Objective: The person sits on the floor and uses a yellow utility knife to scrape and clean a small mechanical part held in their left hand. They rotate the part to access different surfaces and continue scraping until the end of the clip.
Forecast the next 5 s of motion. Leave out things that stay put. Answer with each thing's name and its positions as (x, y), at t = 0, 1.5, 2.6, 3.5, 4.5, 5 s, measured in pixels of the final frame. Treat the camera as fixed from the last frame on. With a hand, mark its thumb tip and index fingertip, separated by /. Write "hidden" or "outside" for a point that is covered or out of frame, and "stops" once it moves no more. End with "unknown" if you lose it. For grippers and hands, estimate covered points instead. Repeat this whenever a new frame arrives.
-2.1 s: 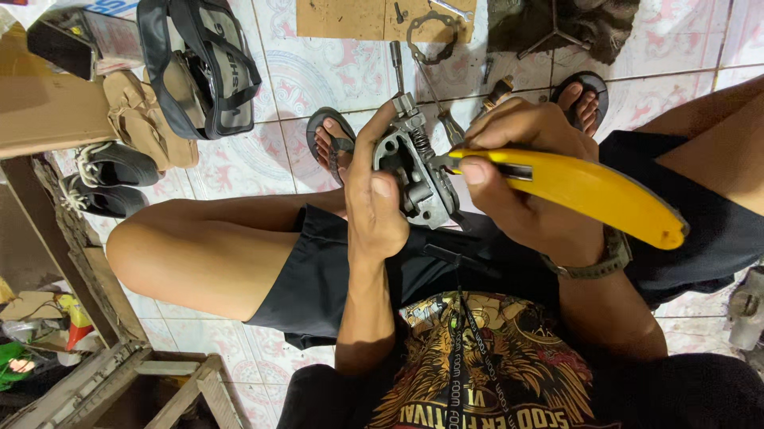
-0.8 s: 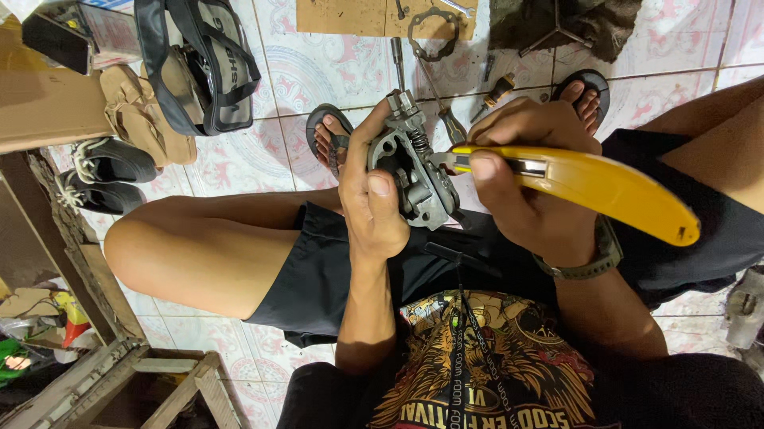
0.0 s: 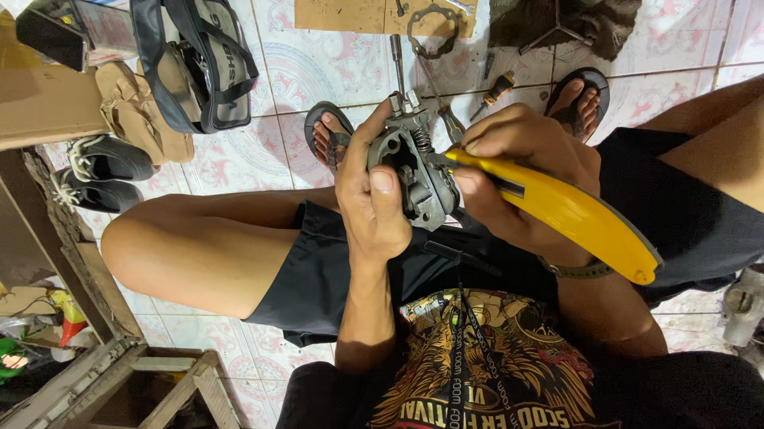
yellow utility knife: (561, 209) (567, 216) (562, 210) (552, 175) (563, 169) (559, 165)
left hand: (381, 176)/(385, 108) (376, 185)/(382, 110) (369, 179)/(384, 109) (397, 172)/(381, 108) (395, 167)/(385, 109) (395, 164)/(388, 107)
right hand: (459, 171)/(478, 152) (469, 186)/(483, 159) (467, 180)/(489, 149) (446, 152)/(487, 121) (461, 148)/(481, 125) (451, 148)/(485, 118)

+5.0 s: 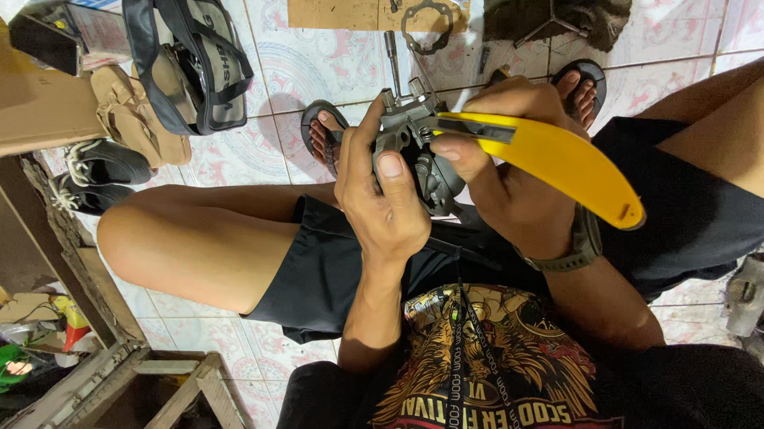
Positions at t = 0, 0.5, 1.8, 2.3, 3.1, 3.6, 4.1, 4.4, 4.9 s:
yellow utility knife: (552, 155) (546, 159) (557, 56) (561, 58) (529, 55) (511, 64) (639, 32) (611, 60) (610, 121)
gray metal mechanical part with spring: (417, 153) (418, 150) (428, 162) (428, 159) (432, 162) (436, 163) (374, 123) (365, 122) (387, 159)
left hand: (386, 159)/(379, 102) (377, 155)/(380, 102) (377, 157)/(399, 101) (383, 157)/(402, 100) (390, 157)/(410, 102) (390, 157)/(411, 99) (389, 126)/(346, 85) (379, 115)/(348, 123) (353, 134)/(377, 100)
right hand: (442, 140)/(476, 110) (440, 145)/(474, 110) (502, 53)/(481, 108) (498, 62)/(472, 137) (488, 57)/(490, 136) (486, 53)/(471, 96) (570, 14)/(545, 79) (530, 41)/(546, 38) (537, 96)/(528, 93)

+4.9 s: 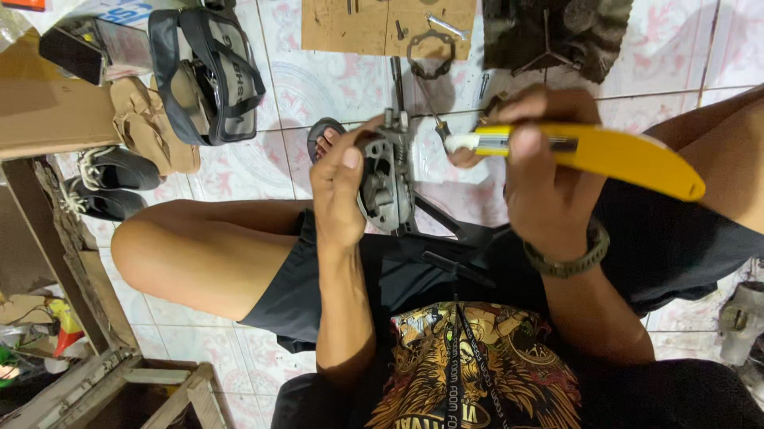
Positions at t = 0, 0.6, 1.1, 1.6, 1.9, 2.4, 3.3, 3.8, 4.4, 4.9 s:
yellow utility knife: (593, 150) (564, 187) (577, 224) (580, 241) (579, 239) (568, 234) (574, 224) (579, 229) (520, 222) (481, 211)
gray metal mechanical part with spring: (387, 176) (392, 196) (403, 204) (401, 209) (400, 209) (402, 209) (401, 202) (399, 199) (374, 169) (366, 165)
left hand: (356, 152)/(380, 121) (356, 161)/(426, 144) (367, 161)/(425, 146) (369, 161)/(435, 153) (373, 161)/(444, 158) (380, 161)/(445, 166) (379, 156)/(436, 153) (377, 158)/(439, 147) (328, 168)/(389, 108) (339, 158)/(377, 122)
right hand: (527, 125)/(518, 122) (490, 189)/(493, 144) (485, 204)/(478, 177) (478, 211)/(475, 186) (480, 213)/(477, 183) (468, 211)/(470, 178) (485, 204)/(478, 170) (485, 207)/(482, 175) (430, 213)/(433, 190) (405, 209)/(406, 185)

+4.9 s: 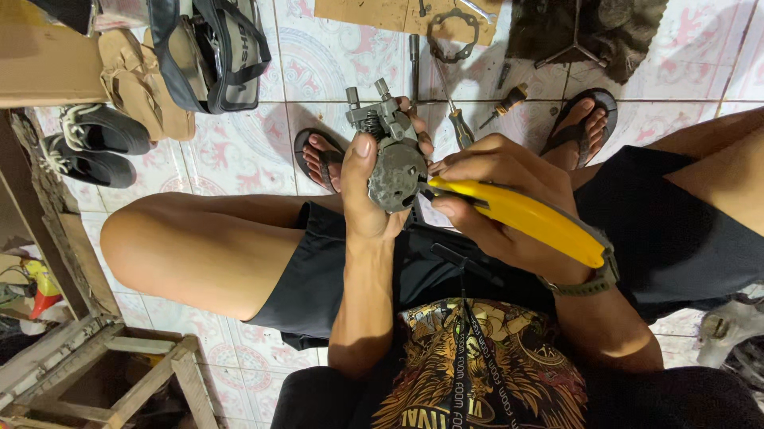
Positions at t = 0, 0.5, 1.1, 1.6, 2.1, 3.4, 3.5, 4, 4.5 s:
yellow utility knife: (523, 213) (512, 210) (522, 208) (509, 213) (529, 185) (551, 188) (549, 199) (536, 207) (534, 204)
gray metal mechanical part with spring: (392, 151) (398, 151) (396, 150) (403, 154) (408, 155) (394, 152) (394, 153) (399, 155) (409, 160)
left hand: (365, 141)/(405, 106) (374, 136)/(413, 107) (370, 134)/(416, 108) (386, 137)/(421, 113) (388, 139)/(426, 118) (362, 138)/(409, 106) (363, 138)/(410, 107) (369, 141)/(416, 111) (395, 148)/(423, 116)
right hand: (439, 204)/(441, 178) (435, 193)/(440, 175) (439, 193)/(443, 178) (435, 195)/(439, 176) (444, 183)/(448, 170) (455, 188)/(456, 172) (455, 189)/(460, 171) (452, 194)/(455, 176) (447, 198)/(455, 177)

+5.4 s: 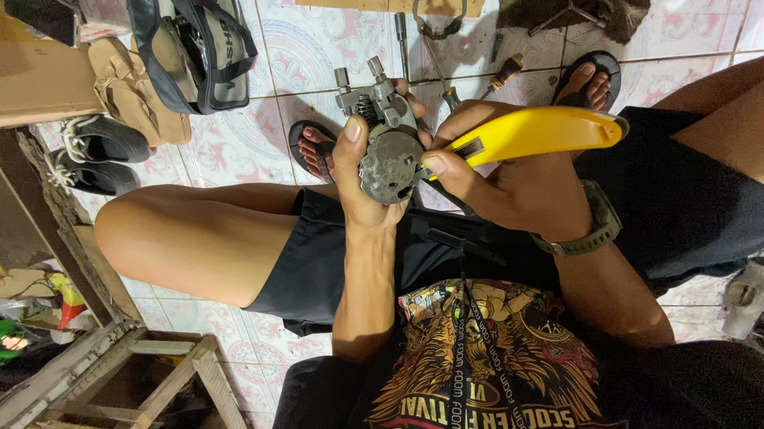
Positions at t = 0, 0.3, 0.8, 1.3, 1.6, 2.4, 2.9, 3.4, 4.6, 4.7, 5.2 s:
yellow utility knife: (525, 132) (526, 131) (552, 140) (614, 105) (576, 129) (493, 198) (488, 190) (498, 206) (506, 196) (507, 195) (538, 201)
gray metal mechanical part with spring: (384, 138) (382, 137) (370, 135) (356, 100) (336, 127) (353, 131) (356, 128) (358, 138) stops
left hand: (356, 126)/(401, 90) (349, 127)/(393, 88) (329, 126)/(381, 82) (386, 99)/(342, 65) (315, 119)/(316, 77) (314, 117)/(361, 89) (321, 112)/(368, 90) (321, 126)/(371, 93) (316, 132)/(366, 94) stops
right hand: (435, 160)/(439, 141) (432, 158)/(436, 140) (456, 147)/(454, 139) (525, 95)/(534, 92) (496, 128)/(485, 107) (412, 179)/(413, 153) (409, 176)/(407, 150) (416, 196)/(410, 168) (424, 193)/(415, 166) (424, 196)/(418, 167) (438, 184)/(443, 161)

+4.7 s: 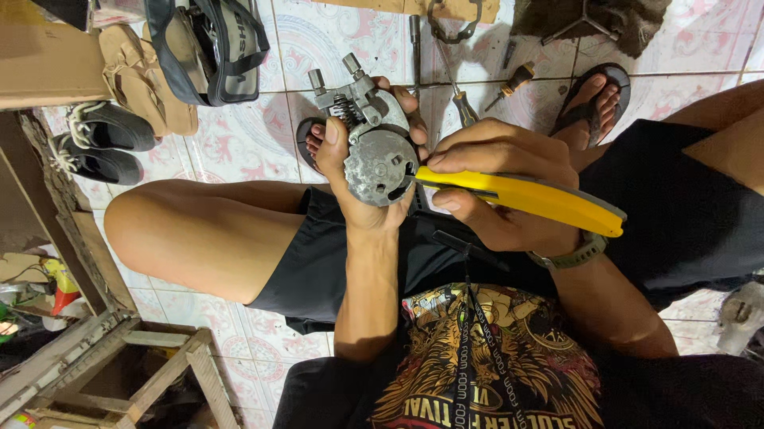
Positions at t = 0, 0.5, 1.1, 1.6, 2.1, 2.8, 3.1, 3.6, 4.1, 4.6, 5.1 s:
yellow utility knife: (525, 197) (555, 204) (533, 193) (538, 169) (538, 147) (537, 138) (537, 137) (629, 99) (612, 137) (529, 188) (525, 196)
gray metal mechanical part with spring: (372, 138) (375, 139) (395, 140) (402, 137) (410, 138) (411, 140) (408, 138) (375, 112) (356, 132) (378, 135) (378, 137)
left hand: (334, 127)/(384, 90) (337, 128)/(388, 91) (372, 127)/(400, 95) (377, 123)/(421, 105) (395, 123)/(423, 104) (393, 123)/(424, 105) (391, 121)/(419, 103) (407, 117)/(360, 78) (334, 124)/(356, 88) (347, 116)/(395, 96) (347, 121)/(394, 94)
right hand: (442, 194)/(436, 165) (454, 183)/(461, 160) (442, 181)/(443, 157) (449, 175)/(452, 146) (448, 166)/(454, 143) (442, 167)/(452, 147) (446, 165)/(454, 138) (525, 97)/(523, 97) (514, 136)/(503, 115) (435, 188)/(433, 155) (432, 198)/(426, 164)

